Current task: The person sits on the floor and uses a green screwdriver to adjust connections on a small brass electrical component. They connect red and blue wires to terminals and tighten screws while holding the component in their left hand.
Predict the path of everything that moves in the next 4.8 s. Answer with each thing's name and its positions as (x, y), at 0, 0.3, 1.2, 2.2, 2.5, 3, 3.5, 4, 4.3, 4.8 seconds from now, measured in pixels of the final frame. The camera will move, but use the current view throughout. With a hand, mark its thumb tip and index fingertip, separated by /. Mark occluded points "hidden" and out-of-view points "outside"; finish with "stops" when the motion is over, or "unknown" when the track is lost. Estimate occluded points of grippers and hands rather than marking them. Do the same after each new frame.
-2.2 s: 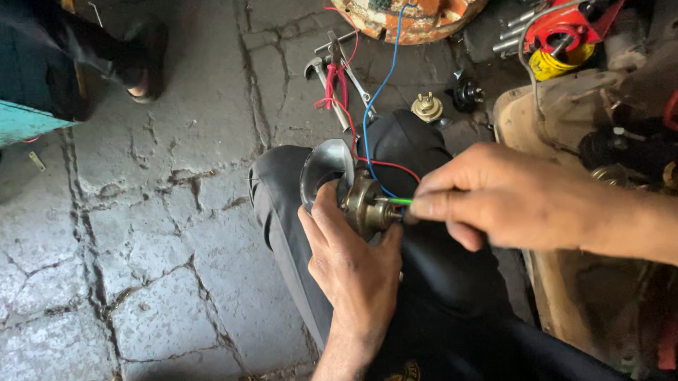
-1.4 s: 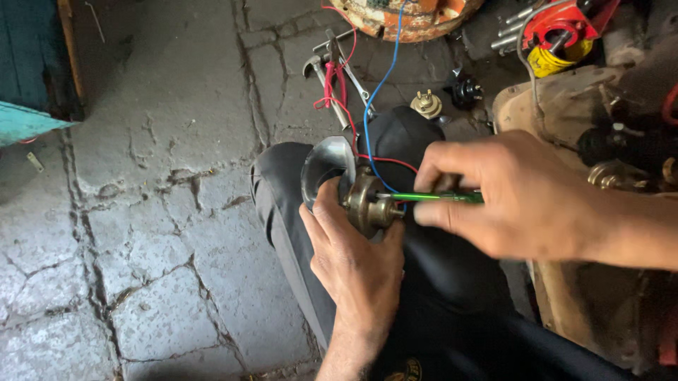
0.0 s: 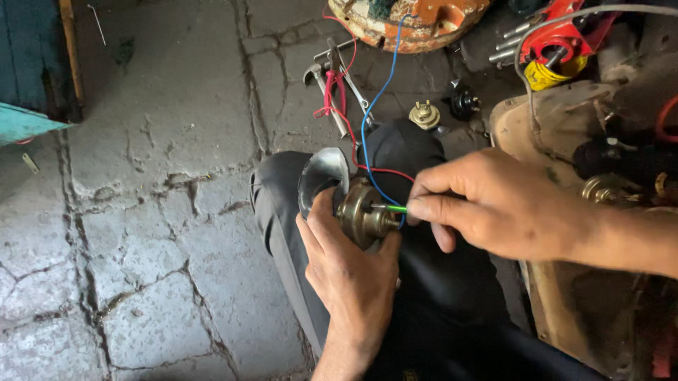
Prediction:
brass and black snail horn: (350, 205) (186, 264) hidden (148, 272) (160, 254) (165, 255) (151, 252) (146, 251) stops
green screwdriver: (400, 210) (491, 142) (422, 205) (478, 93) (458, 185) hidden hidden hidden hidden hidden
blue wire: (367, 114) (328, 142) (243, 177) (284, 132) (288, 119) (293, 124) (279, 124) (273, 126) stops
red wire: (354, 148) (338, 172) (272, 178) (286, 181) (289, 170) (293, 168) (284, 166) (278, 165) stops
left hand: (392, 235)/(325, 194) (280, 236)/(192, 223) (319, 295)/(294, 269) (206, 260)/(119, 263) (212, 246)/(120, 251) (214, 249)/(117, 259) (214, 256)/(110, 260) (206, 257)/(103, 256) (215, 256)/(105, 255) (212, 262)/(108, 256)
right hand: (417, 207)/(422, 222) (517, 145)/(500, 151) (430, 210)/(428, 212) (471, 133)/(448, 123) (411, 204)/(380, 221) (407, 253)/(397, 252) (406, 247)/(426, 263) (438, 267)/(465, 259) (426, 258)/(455, 245) (450, 229)/(478, 242)

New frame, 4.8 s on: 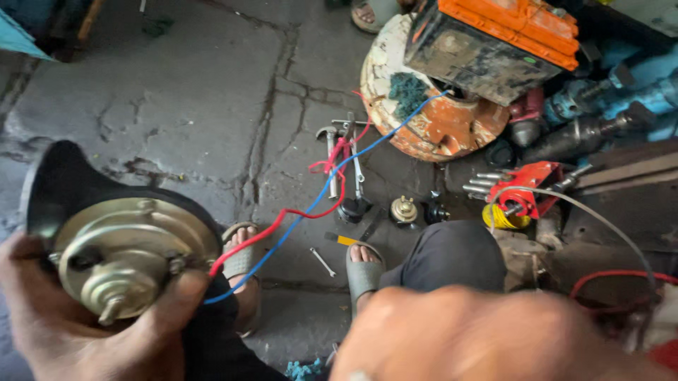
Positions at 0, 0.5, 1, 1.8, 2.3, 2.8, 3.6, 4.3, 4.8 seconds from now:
brass and black snail horn: (127, 246) (127, 240) (196, 228) (344, 259) (371, 277) (384, 279) (386, 277) stops
green screwdriver: hidden hidden (338, 328) (469, 217) (452, 280) (452, 280) (449, 288) (434, 271) (416, 269)
blue wire: (328, 182) (330, 181) (337, 171) (369, 212) (375, 192) stops
red wire: (312, 216) (314, 214) (320, 204) (352, 216) (349, 204) stops
left hand: (199, 285)/(80, 236) (199, 279)/(68, 229) (256, 250)/(149, 201) (377, 280)/(330, 238) (409, 298)/(355, 254) (421, 303)/(364, 254) (422, 299)/(362, 250) (423, 296)/(365, 250) (422, 298)/(370, 251)
right hand: (432, 330)/(454, 351) (376, 374)/outside (375, 329)/(329, 295) (481, 216)/(484, 200) (468, 282)/(496, 239) (457, 278)/(488, 230) (449, 302)/(457, 259) (453, 279)/(463, 260) (477, 284)/(460, 259)

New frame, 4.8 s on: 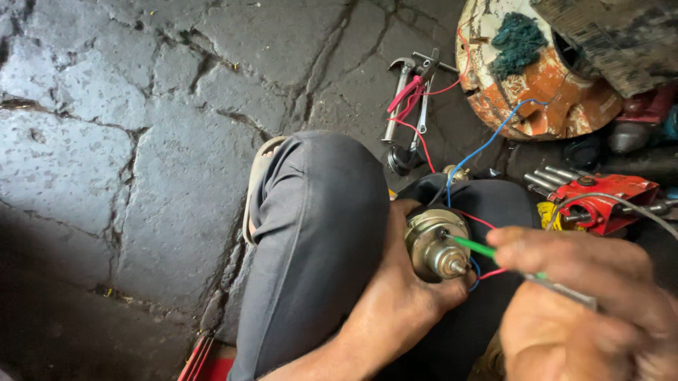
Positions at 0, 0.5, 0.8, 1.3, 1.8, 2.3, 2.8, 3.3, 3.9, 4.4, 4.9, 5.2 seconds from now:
brass and black snail horn: (438, 243) (435, 239) (435, 239) (428, 236) (423, 232) (405, 231) (397, 223) stops
green screwdriver: (489, 252) (454, 234) (464, 238) (461, 236) (481, 257) (466, 252) (439, 238) (470, 258) (444, 247) (430, 237) (473, 262) (462, 261)
left hand: (469, 280)/(424, 212) (465, 278)/(419, 202) (463, 274)/(413, 204) (457, 269)/(414, 204) (457, 267)/(408, 204) (437, 266)/(398, 202) (426, 259)/(389, 197) (430, 260)/(393, 197) (426, 263)/(392, 193) (426, 259)/(391, 195) (435, 265)/(394, 195) (435, 265)/(392, 196)
right hand: (569, 296)/(553, 260) (609, 295)/(533, 291) (650, 290)/(541, 299) (665, 320)/(543, 310) (478, 292)/(503, 245) (469, 268)/(479, 267) (461, 286)/(471, 248) (451, 283)/(443, 234) (439, 289)/(452, 239) (454, 286)/(448, 263) (455, 310)/(428, 250) (464, 309)/(435, 263)

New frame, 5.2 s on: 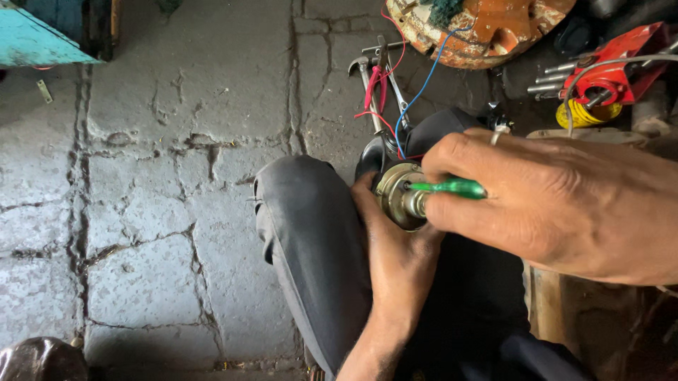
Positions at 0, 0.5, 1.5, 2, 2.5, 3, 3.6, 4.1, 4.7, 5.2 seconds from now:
brass and black snail horn: (398, 189) (407, 188) (431, 179) (433, 180) (433, 180) (432, 176) (427, 179) (414, 189) (346, 227) (339, 228)
green screwdriver: (450, 187) (437, 183) (499, 166) (504, 164) (495, 170) (491, 155) (491, 156) (563, 179) hidden hidden
blue wire: (417, 94) (417, 94) (417, 94) (417, 94) (417, 94) (417, 94) (417, 94) (417, 94) (467, 125) (496, 127)
red wire: (392, 132) (392, 132) (392, 132) (392, 132) (392, 132) (392, 132) (392, 132) (392, 132) (462, 79) (468, 104)
left hand: (451, 207)/(388, 171) (448, 203)/(391, 171) (474, 193)/(409, 159) (475, 195)/(413, 158) (474, 194)/(409, 159) (475, 191)/(408, 159) (471, 193)/(403, 162) (464, 210)/(393, 170) (399, 239)/(303, 213) (381, 228)/(301, 221)
right hand: (477, 226)/(427, 200) (462, 199)/(455, 177) (517, 164)/(541, 127) (506, 170)/(534, 129) (506, 169)/(527, 141) (487, 162)/(517, 124) (489, 159)/(513, 113) (577, 149)/(575, 121) (423, 251)/(411, 243) (411, 256)/(430, 254)

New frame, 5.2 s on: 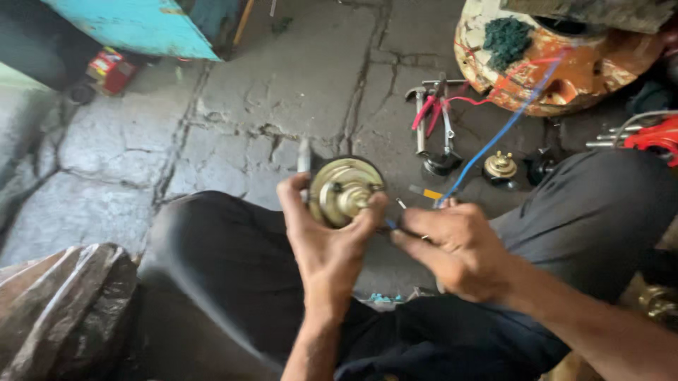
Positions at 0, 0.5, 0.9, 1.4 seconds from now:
brass and black snail horn: (344, 190) (372, 195) (409, 224) (420, 232)
blue wire: (498, 135) (473, 138) (480, 155) (486, 166)
left hand: (378, 198)/(317, 178) (372, 177)/(353, 154) (386, 189)/(396, 251) (420, 215)/(407, 191)
right hand: (401, 234)/(420, 240) (438, 208)/(430, 169) (421, 245)/(421, 208) (428, 207)/(427, 211)

